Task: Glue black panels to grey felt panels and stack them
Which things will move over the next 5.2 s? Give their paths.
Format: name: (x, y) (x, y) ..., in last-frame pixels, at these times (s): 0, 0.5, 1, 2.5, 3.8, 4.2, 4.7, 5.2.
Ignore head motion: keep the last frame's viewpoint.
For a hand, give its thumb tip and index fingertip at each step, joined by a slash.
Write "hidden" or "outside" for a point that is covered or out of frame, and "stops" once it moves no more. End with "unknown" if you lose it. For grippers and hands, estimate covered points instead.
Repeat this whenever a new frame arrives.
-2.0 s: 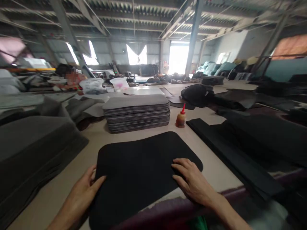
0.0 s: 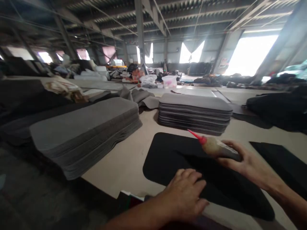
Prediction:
glue bottle with red nozzle: (214, 148) (179, 165) (171, 166) (166, 141) (167, 142) (171, 131) (210, 136) (257, 151)
left hand: (212, 205)/(207, 184) (209, 202)/(210, 175) (208, 200)/(206, 183) (212, 204)/(206, 182) (214, 206)/(207, 183) (213, 207)/(206, 183) (210, 204)/(208, 184) (198, 188)/(198, 180)
right hand: (219, 156)/(219, 144) (182, 161)/(181, 156) (174, 163)/(173, 159) (167, 137)/(167, 133) (168, 139)/(167, 136) (171, 128)/(171, 125) (210, 131)/(210, 128) (261, 145)/(261, 142)

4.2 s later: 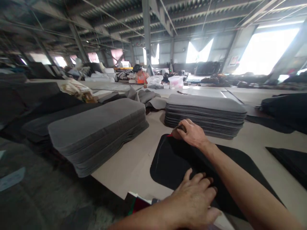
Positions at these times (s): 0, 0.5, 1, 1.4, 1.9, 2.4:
glue bottle with red nozzle: (179, 133) (222, 140) (280, 159) (291, 165) outside (235, 202)
left hand: (227, 218)/(219, 191) (223, 214)/(220, 192) (210, 195)/(209, 187) (194, 175)/(184, 153) (195, 176)/(184, 154) (181, 151)/(182, 147)
right hand: (179, 130)/(180, 127) (222, 134)/(223, 131) (284, 152)/(284, 149) (293, 157)/(293, 154) outside (242, 197)/(239, 191)

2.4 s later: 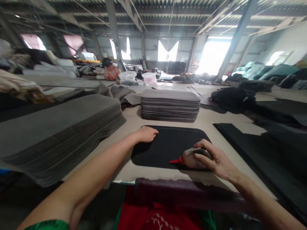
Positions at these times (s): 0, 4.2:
glue bottle with red nozzle: (193, 158) (214, 120)
black fabric strip: (245, 152) (200, 155)
left hand: (158, 136)/(158, 134) (185, 140)/(195, 154)
right hand: (196, 154)/(195, 151) (236, 167)/(233, 170)

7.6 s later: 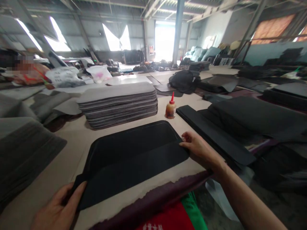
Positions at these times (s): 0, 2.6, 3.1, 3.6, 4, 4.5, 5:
black fabric strip: (136, 171) (146, 168) (145, 166) stops

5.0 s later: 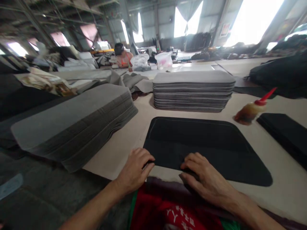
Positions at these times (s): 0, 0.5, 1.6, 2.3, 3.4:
black fabric strip: (201, 158) (201, 159) (202, 163) (203, 164) (204, 166)
left hand: (153, 162)/(154, 162) (142, 153)/(145, 147) (143, 146)/(146, 141) (142, 144)/(143, 144) (149, 143)/(147, 141)
right hand: (183, 172)/(181, 173) (172, 169)/(166, 168) (161, 182)/(157, 185) (161, 182)/(159, 185) (162, 179)/(159, 182)

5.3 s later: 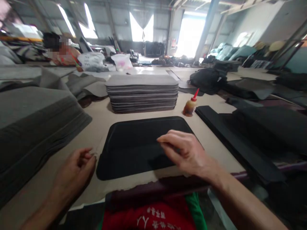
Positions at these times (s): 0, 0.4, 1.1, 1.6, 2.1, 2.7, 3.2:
black fabric strip: (149, 158) (149, 158) (154, 156) stops
left hand: (95, 156)/(92, 151) (108, 165)/(111, 164) (118, 163)/(118, 163) stops
right hand: (165, 146)/(158, 146) (207, 144)/(205, 145) (204, 153)/(204, 158) (204, 156)/(208, 160) (206, 152)/(209, 157) (204, 157)/(206, 162) (205, 158)/(206, 162)

